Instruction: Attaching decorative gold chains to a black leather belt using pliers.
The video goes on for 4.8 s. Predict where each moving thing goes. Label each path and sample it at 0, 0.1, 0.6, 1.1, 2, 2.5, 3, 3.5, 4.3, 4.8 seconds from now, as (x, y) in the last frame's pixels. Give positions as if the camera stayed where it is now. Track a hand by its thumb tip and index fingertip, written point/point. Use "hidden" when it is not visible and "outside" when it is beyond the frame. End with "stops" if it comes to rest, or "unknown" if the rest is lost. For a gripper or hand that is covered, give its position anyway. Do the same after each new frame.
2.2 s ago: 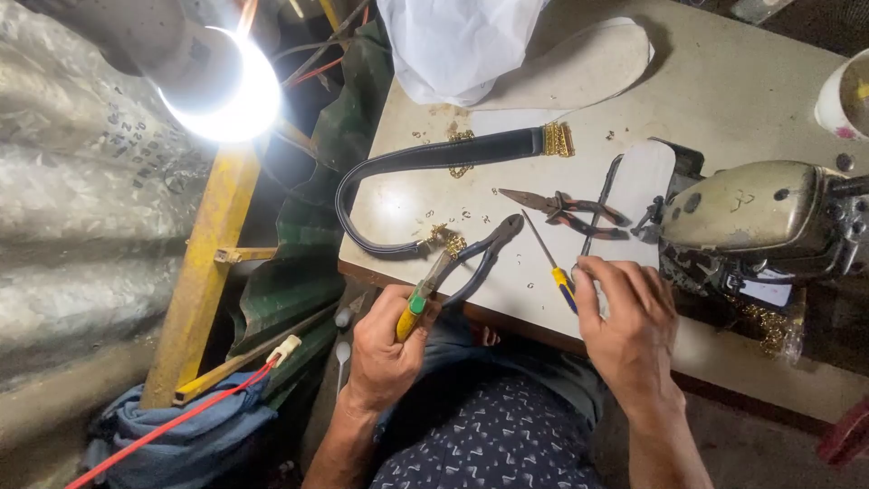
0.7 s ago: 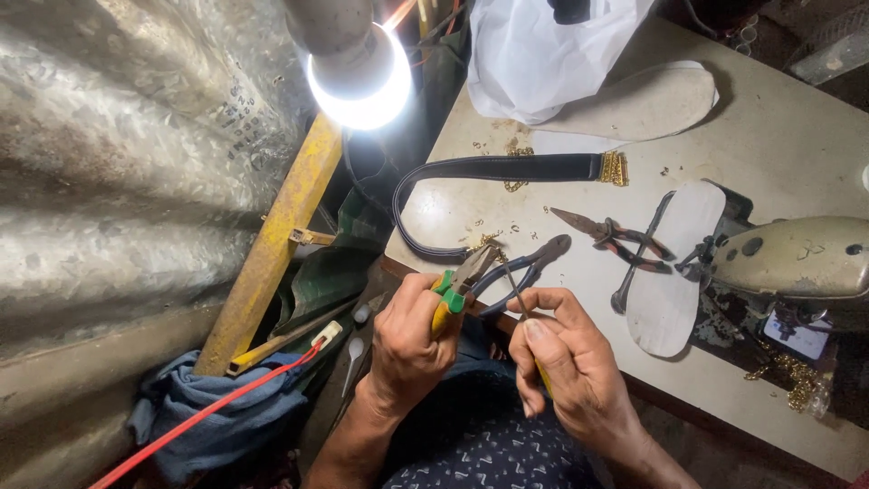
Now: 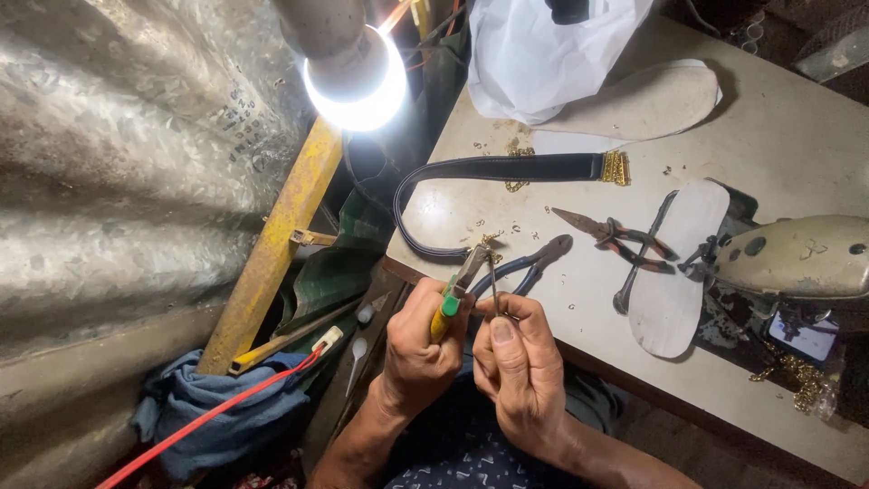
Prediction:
yellow and green handled pliers: (452, 300) (452, 301) (455, 305) (449, 291) (448, 289) (442, 284) (439, 294) (443, 301) (449, 300) (431, 295)
yellow handled screwdriver: (496, 304) (495, 304) (498, 304) (573, 291) (585, 267) stops
short gold chain strand: (493, 254) (492, 254) (494, 257) (489, 254) (482, 247) (490, 245) (501, 255) (516, 261) (510, 262) (558, 253)
left hand: (460, 302)/(462, 316) (463, 303)/(467, 317) (474, 316)/(468, 335) (465, 298)/(457, 322) (475, 303)/(479, 310) (453, 292)/(445, 312) (462, 306)/(457, 326) (463, 324)/(450, 351) (446, 320)/(440, 327) (449, 311)/(438, 333)
right hand: (499, 325)/(476, 311) (495, 327)/(477, 310) (498, 329)/(491, 311) (576, 312)/(576, 297) (495, 264)/(487, 246) (492, 242)/(490, 236) (495, 254)/(495, 246) (504, 255)/(506, 243) (507, 255)/(503, 244) (580, 212)/(584, 205)

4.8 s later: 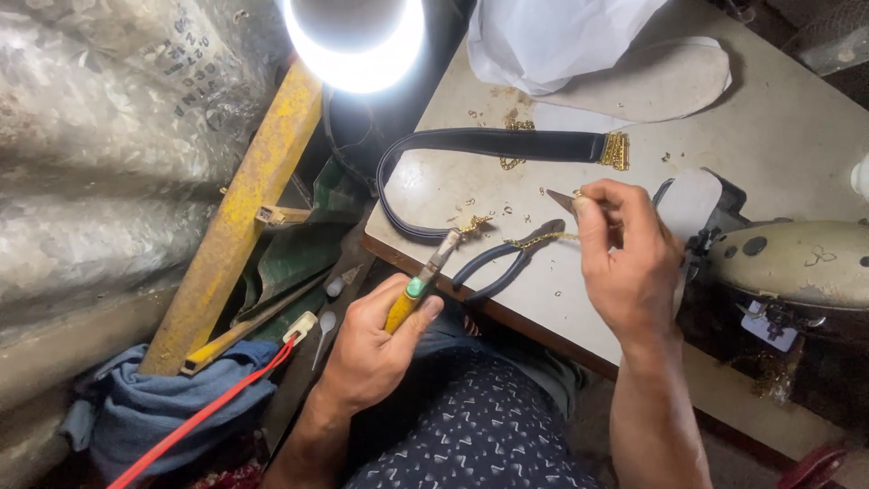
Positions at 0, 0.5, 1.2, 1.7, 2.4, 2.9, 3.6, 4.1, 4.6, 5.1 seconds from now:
yellow and green handled pliers: (417, 285) (399, 281) (409, 297) (412, 296) (429, 248) (475, 201) (432, 190) stops
short gold chain strand: (546, 238) (525, 232) hidden hidden hidden hidden hidden hidden hidden hidden
left hand: (437, 304)/(424, 327) (413, 295)/(413, 318) (436, 309)/(446, 318) (434, 307)/(417, 336) (451, 260)/(434, 287) (481, 226)/(495, 230) (465, 214)/(460, 231) stops
right hand: (584, 202)/(590, 194) (530, 226)/(532, 209) (533, 215)/(522, 221) (536, 210)/(520, 221) (561, 212)/(545, 220) (559, 209)/(549, 203) (538, 218)/(540, 217) (535, 219)/(535, 219) (533, 223)/(535, 207) (529, 225)/(531, 202)

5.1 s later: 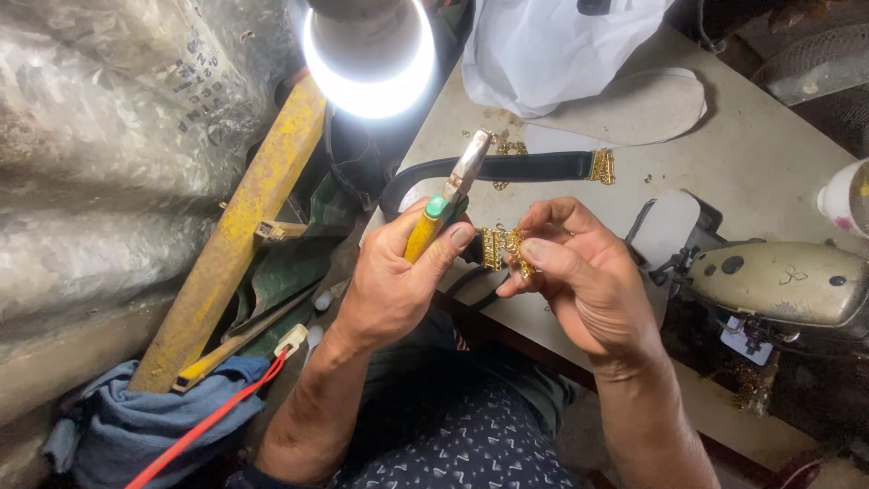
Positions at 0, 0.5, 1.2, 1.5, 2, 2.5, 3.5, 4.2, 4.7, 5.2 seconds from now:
yellow and green handled pliers: (437, 206) (438, 217) (430, 321) (431, 324) (427, 321) (425, 322) (409, 321) (398, 237) (369, 251) (354, 265)
black leather belt with gold ends: (425, 170) (421, 166) (422, 168) (423, 171) (422, 169) (423, 172) (417, 180) (387, 155) (377, 157) (379, 158)
left hand: (466, 230)/(461, 249) (465, 238)/(471, 225) (435, 339)/(430, 346) (437, 341)/(432, 347) (423, 331)/(411, 356) (433, 333)/(415, 354) (416, 332)/(396, 347) (392, 247)/(376, 274) (375, 267)/(347, 289) (338, 273)/(326, 313)
right hand: (526, 245)/(527, 223) (519, 259)/(527, 227) (510, 267)/(523, 236) (507, 272)/(522, 241) (505, 278)/(532, 235) (504, 277)/(528, 243) (520, 279)/(542, 227) (498, 175)/(515, 124) (472, 183)/(488, 132) (464, 195)/(475, 146)

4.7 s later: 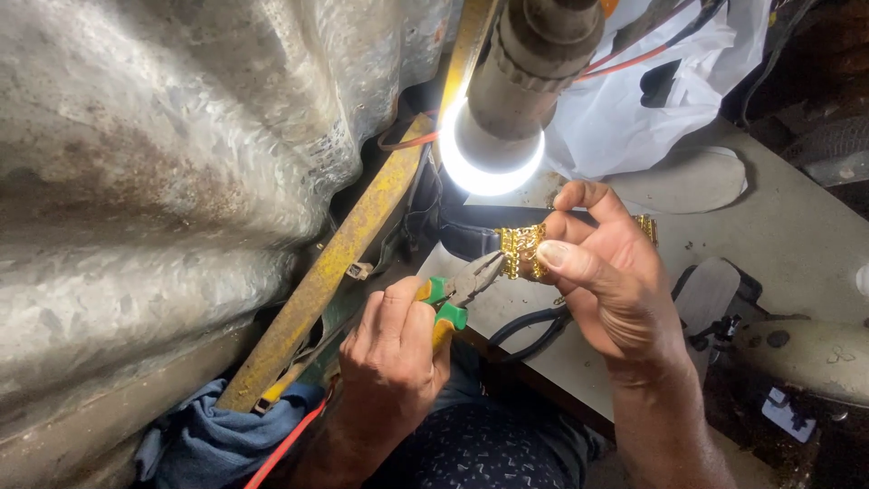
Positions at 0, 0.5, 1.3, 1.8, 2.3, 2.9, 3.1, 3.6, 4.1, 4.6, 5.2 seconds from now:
yellow and green handled pliers: (447, 302) (439, 315) (450, 343) (446, 346) (427, 333) (450, 351) (453, 368) (534, 477) (494, 453) (530, 418) (534, 383)
black leather belt with gold ends: (459, 219) (461, 219) (526, 249) (546, 268) (550, 276) (551, 291) (557, 302) (560, 300) (503, 281) (504, 255) (503, 247)
left hand: (455, 318)/(422, 333) (423, 320)/(405, 355) (440, 345)/(408, 377) (439, 346)/(406, 369) (425, 334)/(403, 345) (441, 359)/(425, 363) (449, 368)/(425, 391) (535, 487)/(533, 484) (511, 456)/(505, 468) (535, 434)/(527, 445) (536, 412)/(518, 423)
right hand: (547, 250)/(559, 204) (537, 259)/(544, 214) (552, 281)/(549, 235) (550, 290)/(550, 251) (553, 297)/(555, 251) (573, 320)/(572, 277) (591, 338)/(583, 288) (608, 370)/(608, 311) (536, 366)/(560, 328) (567, 342)/(562, 350) (564, 337)/(566, 325)

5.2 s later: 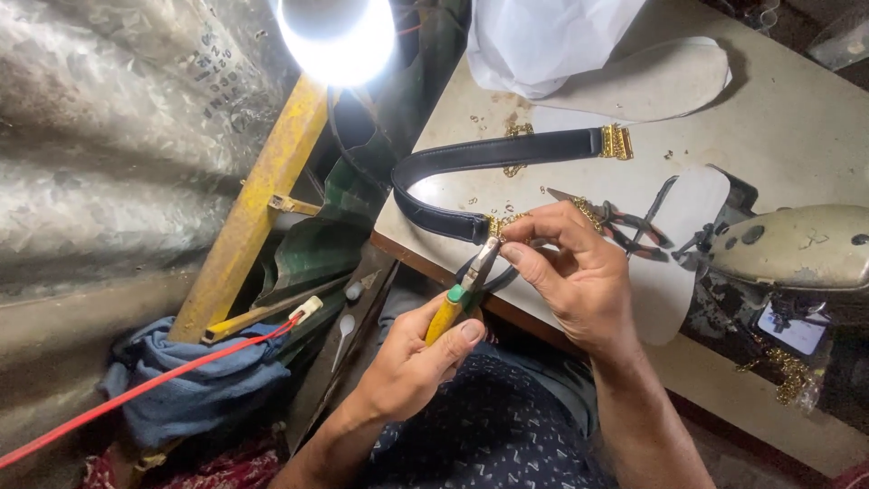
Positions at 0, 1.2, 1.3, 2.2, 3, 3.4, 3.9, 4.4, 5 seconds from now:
yellow and green handled pliers: (460, 291) (432, 172) stops
black leather belt with gold ends: (432, 162) (433, 156) (429, 158) (388, 143) (372, 128) (387, 131) (393, 133) (398, 136) (399, 145)
left hand: (480, 327)/(467, 341) (471, 255)/(466, 245) (483, 251)/(482, 232) (397, 205)/(399, 203) (397, 198)/(404, 182) (425, 212)/(409, 182) (432, 223)/(413, 179) (438, 239)/(413, 191) (441, 248)/(425, 229)
right hand: (507, 250)/(507, 237) (535, 225)/(524, 215) (523, 234)/(514, 225) (471, 199)/(470, 179) (458, 200)/(462, 179) (466, 210)/(471, 189) (474, 222)/(480, 206) (474, 239)/(484, 222) (476, 249)/(489, 229)

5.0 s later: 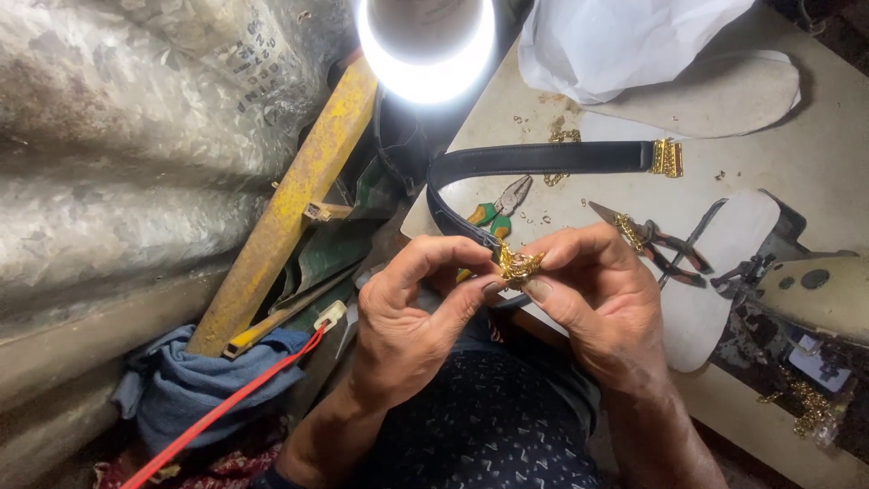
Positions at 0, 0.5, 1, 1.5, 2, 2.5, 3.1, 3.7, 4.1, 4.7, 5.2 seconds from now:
black leather belt with gold ends: (459, 163) (459, 165) (457, 162) (454, 160) (451, 160) (450, 160) (455, 159) (460, 162) (469, 162) (449, 153) (454, 143)
left hand: (498, 283)/(484, 261) (498, 283)/(491, 269) (506, 276)/(501, 257) (501, 272)/(500, 249) (504, 274)/(501, 256) (503, 273)/(499, 257) (513, 271)/(509, 262) (519, 266)/(519, 259) (533, 273)/(525, 266) (515, 241)/(508, 223) (502, 214)/(501, 197)
right hand: (534, 284)/(552, 264) (535, 285)/(557, 262) (538, 281)/(555, 254) (534, 279)/(554, 247) (535, 284)/(556, 246) (533, 280)/(561, 232) (542, 278)/(565, 230) (547, 276)/(568, 234) (553, 283)/(576, 238) (538, 242)/(561, 202) (536, 228)/(559, 192)

